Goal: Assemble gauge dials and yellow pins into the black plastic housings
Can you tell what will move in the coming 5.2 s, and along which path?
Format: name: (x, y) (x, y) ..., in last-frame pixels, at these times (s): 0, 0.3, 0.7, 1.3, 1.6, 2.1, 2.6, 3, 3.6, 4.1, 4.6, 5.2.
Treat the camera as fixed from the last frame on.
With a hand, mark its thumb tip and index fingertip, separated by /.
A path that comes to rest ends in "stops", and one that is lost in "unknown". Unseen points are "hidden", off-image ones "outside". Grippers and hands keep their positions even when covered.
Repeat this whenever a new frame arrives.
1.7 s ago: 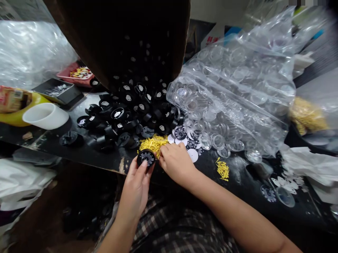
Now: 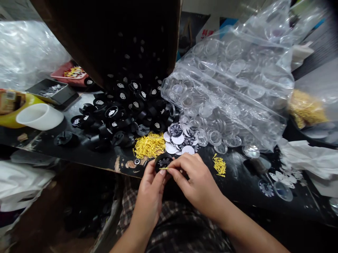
black round housing: (164, 163) (165, 163) (164, 168) (162, 168) (164, 166) (165, 165) (165, 171) (174, 164) (170, 174) hidden hidden hidden
black round housing: hidden hidden hidden hidden hidden hidden (101, 142) (101, 142) (101, 142) (101, 142) (77, 148) (153, 179)
yellow pin: (164, 169) (166, 170) (166, 175) (161, 172) (161, 172) (162, 171) (163, 170) (174, 164) hidden hidden hidden hidden
clear plastic cover: hidden hidden hidden hidden hidden hidden (201, 134) (176, 162) hidden hidden hidden hidden
left hand: (163, 166)/(159, 158) (167, 170)/(165, 163) (166, 174)/(164, 170) (164, 173)/(161, 163) (164, 176)/(160, 162) (166, 174)/(162, 164) (166, 168)/(165, 163) (163, 161)/(172, 157) (177, 181)/(175, 166) (90, 166)/(78, 151) (87, 152)/(63, 144) (158, 180)/(156, 166)
right hand: (171, 170)/(171, 173) (174, 169)/(175, 174) (173, 173)/(177, 179) (171, 176)/(172, 179) (170, 171)/(169, 173) (174, 168)/(173, 172) (200, 138)/(201, 132) (186, 160)/(177, 152) (171, 159)/(175, 173) (153, 176)/(150, 181) (151, 183)/(150, 191) (160, 183)/(160, 176)

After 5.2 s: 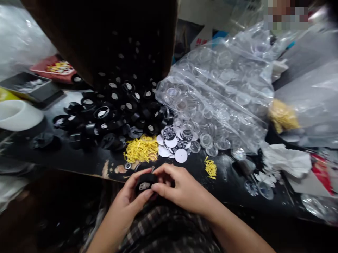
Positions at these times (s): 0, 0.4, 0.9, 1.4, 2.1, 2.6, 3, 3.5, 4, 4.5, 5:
black round housing: (146, 184) (153, 179) (151, 167) (160, 168) (150, 179) (141, 169) (146, 169) (154, 168) (156, 173) (155, 170) (158, 168)
printed gauge dial: (181, 155) (183, 156) (170, 164) (163, 169) (151, 179) (141, 170) (146, 170) (156, 168) (156, 169) (156, 170) (160, 169)
left hand: (152, 185)/(149, 170) (145, 171)/(156, 169) (141, 165)/(151, 154) (155, 171)/(156, 159) (151, 181)/(150, 170) (140, 170)/(141, 160) (143, 170)/(145, 159) (156, 174)/(155, 161) (159, 178)/(157, 170) (156, 175)/(153, 162) (159, 176)/(157, 162)
right hand: (154, 188)/(153, 181) (184, 155)/(185, 152) (170, 173)/(165, 165) (170, 165)/(168, 164) (163, 172)/(158, 170) (159, 161)/(162, 164) (160, 170)/(163, 172) (163, 173)/(164, 176) (163, 180)/(167, 187) (164, 174)/(160, 172) (167, 168)/(167, 171)

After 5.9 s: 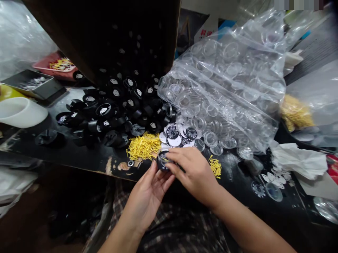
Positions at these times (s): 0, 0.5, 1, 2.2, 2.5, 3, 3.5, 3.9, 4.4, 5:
black round housing: (164, 161) (171, 174) (163, 181) hidden hidden hidden hidden hidden hidden hidden
black round housing: hidden hidden hidden (151, 164) (150, 175) (157, 166) (158, 167) (161, 169) (149, 178) (144, 166)
printed gauge dial: hidden (188, 151) (188, 151) (188, 151) (188, 151) (173, 164) (168, 171) (164, 171) (151, 179) (144, 167)
left hand: (155, 161)/(165, 158) (175, 180)/(174, 160) (168, 189)/(168, 166) (138, 172)/(146, 162) (144, 166)/(153, 163) (147, 165)/(157, 156) (148, 167)/(153, 156) (157, 172)/(158, 160) (150, 180)/(150, 169) (144, 167)/(147, 157)
right hand: (170, 166)/(167, 159) (172, 153)/(174, 168) (164, 160)/(167, 175) (153, 175)/(147, 157) (171, 177)/(164, 162) (179, 163)/(175, 162) (172, 164)/(167, 162) (170, 166)/(169, 163) (162, 172)/(157, 169) (159, 167)/(161, 165)

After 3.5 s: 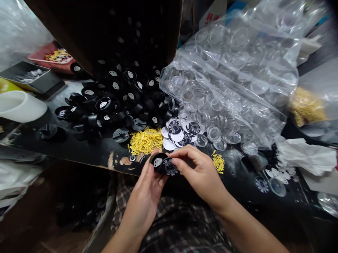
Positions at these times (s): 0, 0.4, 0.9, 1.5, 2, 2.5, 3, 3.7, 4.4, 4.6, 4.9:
black round housing: (159, 162) (162, 165) (151, 174) (145, 162) (155, 161) (154, 167) (155, 172) (158, 167) (163, 163) (163, 157) (164, 168)
yellow pin: hidden hidden hidden (160, 160) (157, 166) (156, 173) hidden hidden (163, 163) hidden hidden
printed gauge dial: (170, 167) (166, 167) (152, 174) (145, 163) (156, 162) (157, 168) hidden hidden (164, 164) (163, 157) (165, 168)
clear plastic cover: hidden hidden hidden hidden hidden hidden hidden hidden (186, 125) (164, 154) (165, 167)
left hand: (149, 163)/(154, 151) (158, 168)/(159, 155) (151, 175)/(151, 164) (145, 162)/(148, 152) (158, 165)/(155, 152) (159, 172)/(158, 165) (158, 177)/(157, 164) (152, 173)/(153, 165) (156, 163)/(162, 155) (154, 157)/(161, 153) (162, 165)/(163, 153)
right hand: (173, 160)/(169, 158) (172, 161)/(170, 159) (164, 167)/(159, 165) (160, 162)/(163, 161) (162, 167)/(163, 169) (164, 172)/(169, 179) (163, 177)/(167, 185) (165, 169)/(165, 172) (185, 126)/(181, 124) (168, 159)/(163, 148) (167, 157)/(162, 155)

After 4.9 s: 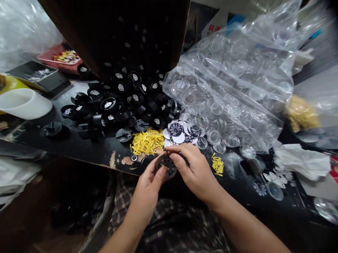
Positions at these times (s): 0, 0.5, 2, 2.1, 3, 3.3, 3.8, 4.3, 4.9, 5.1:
black round housing: (166, 167) (156, 183) hidden hidden hidden hidden hidden hidden hidden hidden
black round housing: hidden hidden (157, 169) (152, 166) (161, 163) (165, 166) (163, 175) (138, 166) (146, 167) (154, 160)
printed gauge dial: (176, 129) (176, 129) (176, 129) (177, 129) (169, 165) (168, 168) (164, 176) (139, 166) (147, 167) (155, 160)
left hand: (165, 165)/(165, 154) (157, 188)/(158, 174) (149, 164)/(159, 160) (143, 161)/(155, 157) (155, 165)/(157, 154) (161, 169)/(162, 157) (165, 177)/(165, 165) (139, 166)/(141, 156) (145, 167)/(146, 155) (154, 162)/(150, 150)
right hand: (170, 157)/(165, 155) (158, 163)/(161, 174) (175, 134)/(175, 127) (182, 133)/(178, 129) (173, 160)/(166, 155) (172, 163)/(170, 161) (172, 173)/(166, 166) (161, 149)/(162, 150) (166, 164)/(169, 167) (165, 167)/(165, 170)

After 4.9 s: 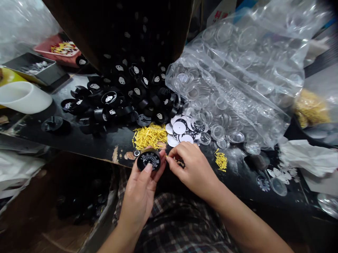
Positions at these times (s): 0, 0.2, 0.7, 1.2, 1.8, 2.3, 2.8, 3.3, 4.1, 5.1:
black round housing: (149, 161) (157, 154) (161, 159) (163, 158) (167, 158) (169, 157) (172, 168) (119, 186) hidden hidden
yellow pin: hidden (163, 161) (163, 165) (164, 163) (167, 160) (169, 157) (145, 174) (120, 191) hidden hidden
printed gauge dial: (150, 162) (158, 155) (163, 160) (165, 158) (168, 158) (170, 158) hidden hidden hidden hidden
clear plastic cover: hidden hidden hidden hidden hidden (199, 124) (173, 167) hidden hidden hidden
left hand: (148, 162)/(149, 149) (157, 157)/(153, 144) (165, 162)/(164, 154) (166, 165)/(166, 152) (169, 165)/(165, 153) (164, 156)/(168, 149) (175, 169)/(174, 155) (122, 187)/(122, 173) unknown
right hand: (169, 159)/(172, 161) (169, 161)/(169, 165) (170, 164)/(172, 169) (171, 166)/(174, 171) (174, 162)/(175, 165) (200, 129)/(194, 123) (174, 152)/(173, 160) (163, 160)/(162, 164) (149, 174)/(145, 165) (191, 151)/(185, 141)

